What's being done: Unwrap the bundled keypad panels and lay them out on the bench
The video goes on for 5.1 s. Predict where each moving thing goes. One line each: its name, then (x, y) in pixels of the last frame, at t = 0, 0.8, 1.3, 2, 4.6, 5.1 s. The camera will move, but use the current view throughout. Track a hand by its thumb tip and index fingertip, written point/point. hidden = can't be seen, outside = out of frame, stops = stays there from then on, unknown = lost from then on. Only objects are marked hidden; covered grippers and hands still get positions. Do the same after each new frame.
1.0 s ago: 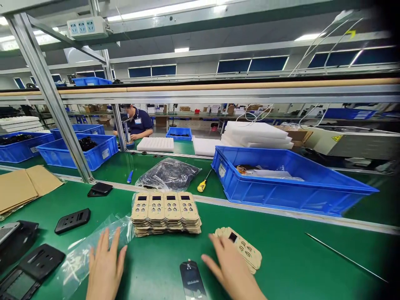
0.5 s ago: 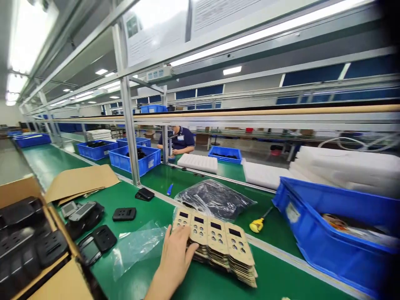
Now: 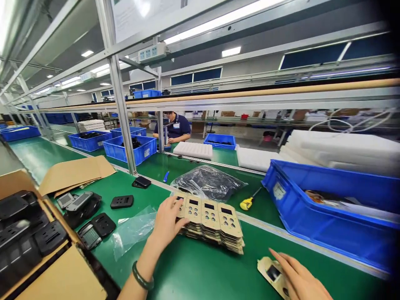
beige keypad panel strip: (203, 214) (204, 236) (217, 286) (208, 292) outside outside
clear plastic wrapper: hidden hidden (245, 267) (215, 268) (151, 219) (144, 233)
left hand: (188, 220)/(184, 201) (204, 258)/(210, 236) (205, 299)/(205, 278) (218, 299)/(217, 279) (166, 227)/(166, 234) (216, 234)/(215, 222)
right hand: (275, 264)/(262, 247) (246, 246)/(233, 232) (251, 278)/(235, 258) (224, 292)/(211, 260) (256, 251)/(247, 235) unknown

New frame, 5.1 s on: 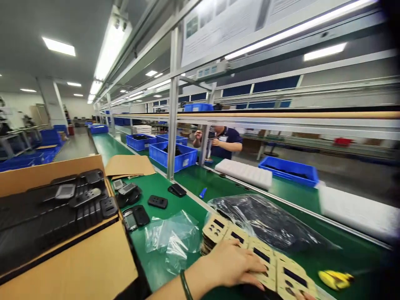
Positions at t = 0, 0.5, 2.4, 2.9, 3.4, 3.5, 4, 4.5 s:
beige keypad panel strip: (258, 257) outside hidden outside outside stops
beige keypad panel strip: hidden (252, 249) (252, 249) (252, 249) (252, 249) (252, 249) (254, 250) (258, 255)
clear plastic wrapper: hidden hidden hidden (190, 235) (182, 231) (187, 226) (181, 230) (181, 230)
left hand: (267, 286)/(267, 269) outside/(247, 253) unknown

